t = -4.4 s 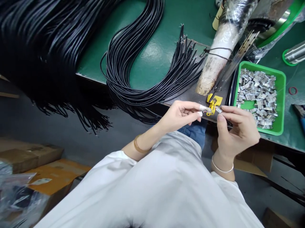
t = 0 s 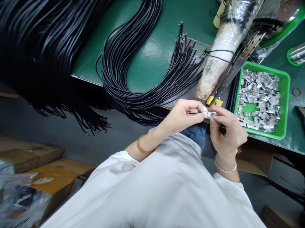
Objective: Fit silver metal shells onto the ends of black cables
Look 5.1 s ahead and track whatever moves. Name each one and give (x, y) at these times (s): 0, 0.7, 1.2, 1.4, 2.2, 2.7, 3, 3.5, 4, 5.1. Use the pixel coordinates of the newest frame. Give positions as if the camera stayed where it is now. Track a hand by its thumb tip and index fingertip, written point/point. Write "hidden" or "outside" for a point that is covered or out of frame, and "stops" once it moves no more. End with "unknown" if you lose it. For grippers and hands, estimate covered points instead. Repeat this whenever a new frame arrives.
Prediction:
black cable: hidden hidden hidden hidden hidden (185, 89) (175, 64) (202, 126) (194, 118) (194, 120)
silver metal shell: (212, 115) (210, 112) (210, 107) (210, 107) (211, 118) hidden hidden hidden hidden hidden
silver metal shell: hidden hidden hidden hidden hidden hidden hidden (254, 118) (210, 113) (208, 115)
left hand: (207, 117)/(205, 117) (205, 113)/(206, 116) (208, 108)/(204, 113) (207, 109)/(203, 113) (204, 120)/(204, 122) (184, 93)/(185, 94) (173, 71)/(172, 78) (212, 133)/(213, 130) (212, 124)/(206, 120) (209, 122)/(206, 123)
right hand: (209, 119)/(211, 119) (230, 119)/(240, 117) (210, 114)/(211, 113) (210, 115)/(212, 116) unknown

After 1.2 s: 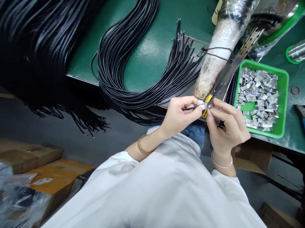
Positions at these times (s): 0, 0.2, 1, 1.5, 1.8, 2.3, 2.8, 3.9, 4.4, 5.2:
black cable: (191, 108) (191, 108) (193, 117) hidden hidden hidden hidden hidden hidden hidden
black cable: hidden hidden hidden (183, 88) (172, 62) (200, 125) (192, 118) stops
silver metal shell: (208, 106) (208, 106) (209, 117) hidden hidden hidden hidden hidden hidden hidden
silver metal shell: hidden hidden hidden hidden hidden (252, 117) (208, 112) (206, 114) (205, 112) (220, 108)
left hand: (206, 107)/(202, 112) (206, 108)/(202, 112) (202, 120)/(202, 122) (182, 92)/(183, 93) (170, 69)/(169, 77) (210, 132)/(211, 129) (210, 124)/(204, 119) (207, 122)/(205, 122) (204, 121)/(202, 123) (202, 122)/(206, 120)

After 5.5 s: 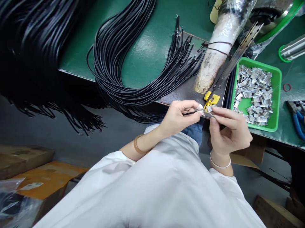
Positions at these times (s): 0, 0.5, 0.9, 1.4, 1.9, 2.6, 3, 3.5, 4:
black cable: (192, 113) (191, 107) (192, 105) (193, 104) (193, 104) (192, 103) (193, 109) (189, 106) (190, 106)
silver metal shell: (209, 109) (207, 105) (209, 102) (210, 101) (210, 104) (209, 103) (209, 107) (206, 105) (205, 106)
left hand: (207, 116)/(202, 115) (209, 108)/(203, 111) (208, 105)/(203, 107) (206, 104)/(204, 106) (204, 107)/(204, 108) (204, 105)/(204, 107) (202, 110)/(202, 111) (203, 106)/(205, 108) (203, 106)/(204, 109)
right hand: (211, 118)/(215, 118) (208, 115)/(210, 117) (208, 113)/(208, 117) (205, 114)/(207, 118) (208, 112)/(209, 111) (208, 111)/(208, 112) (209, 111)/(210, 112) (209, 109)/(210, 111) (208, 112)/(209, 113)

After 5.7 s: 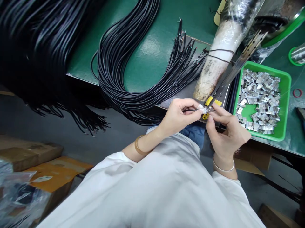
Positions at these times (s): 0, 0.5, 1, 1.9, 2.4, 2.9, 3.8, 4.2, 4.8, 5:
black cable: (191, 110) (193, 132) hidden hidden hidden hidden hidden hidden hidden hidden
black cable: hidden hidden (176, 89) (199, 136) (195, 117) (195, 121) (192, 116) (192, 115) stops
silver metal shell: (208, 110) (206, 137) hidden hidden hidden hidden hidden hidden hidden hidden
silver metal shell: hidden hidden hidden (273, 109) (210, 112) (207, 117) (211, 120) (212, 117) (207, 117) (210, 113)
thin solder wire: hidden hidden (257, 101) (258, 72) hidden hidden hidden hidden hidden hidden
left hand: (206, 112)/(204, 114) (198, 136)/(199, 137) (171, 95)/(176, 91) (202, 144)/(208, 146) (208, 124)/(204, 120) (211, 131)/(201, 132) (207, 123)/(204, 120) (204, 120)/(200, 119) (204, 117)/(203, 119) (207, 117)/(206, 117)

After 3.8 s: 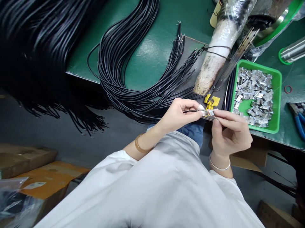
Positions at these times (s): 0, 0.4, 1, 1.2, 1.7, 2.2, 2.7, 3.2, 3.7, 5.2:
black cable: (193, 111) (192, 110) (192, 109) (192, 108) (193, 104) (194, 102) (193, 103) (194, 104) stops
silver metal shell: (211, 113) (212, 111) (207, 111) (210, 107) (211, 105) (211, 101) (210, 103) (210, 105) stops
thin solder wire: hidden hidden hidden hidden hidden hidden hidden (219, 99) (220, 92) hidden
left hand: (207, 116)/(204, 115) (204, 114)/(200, 114) (204, 112)/(203, 114) (207, 111)/(206, 111) (205, 107)/(205, 109) (207, 104)/(207, 106) (206, 106)/(206, 106) stops
right hand: (212, 120)/(216, 119) (214, 119)/(218, 118) (208, 121)/(210, 121) (214, 116)/(217, 115) (208, 114)/(211, 113) (209, 112)/(211, 110) (209, 111)/(211, 110) (226, 108)/(226, 107) (215, 113)/(216, 110) (226, 113)/(222, 114)

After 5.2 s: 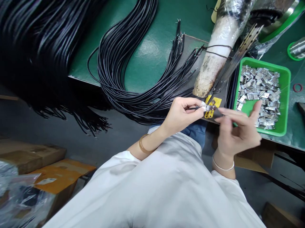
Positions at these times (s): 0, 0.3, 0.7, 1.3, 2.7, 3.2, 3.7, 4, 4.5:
black cable: (193, 108) (195, 111) (192, 117) (191, 109) (193, 127) hidden hidden hidden hidden
black cable: hidden hidden hidden hidden hidden (182, 98) (137, 62) (179, 131) (189, 117)
silver metal shell: (210, 108) (211, 112) (209, 116) (210, 106) (205, 129) hidden hidden hidden hidden
thin solder wire: hidden (245, 96) (230, 91) (218, 113) hidden hidden hidden hidden hidden
left hand: (207, 110)/(206, 111) (207, 113)/(208, 115) (202, 120)/(204, 122) (204, 109)/(202, 113) (197, 128)/(198, 133) (182, 103)/(183, 102) (150, 68)/(150, 75) (171, 138)/(174, 130) (202, 119)/(205, 115)
right hand: (228, 116)/(223, 117) (261, 121)/(250, 117) (214, 114)/(211, 111) (216, 115)/(219, 117) unknown

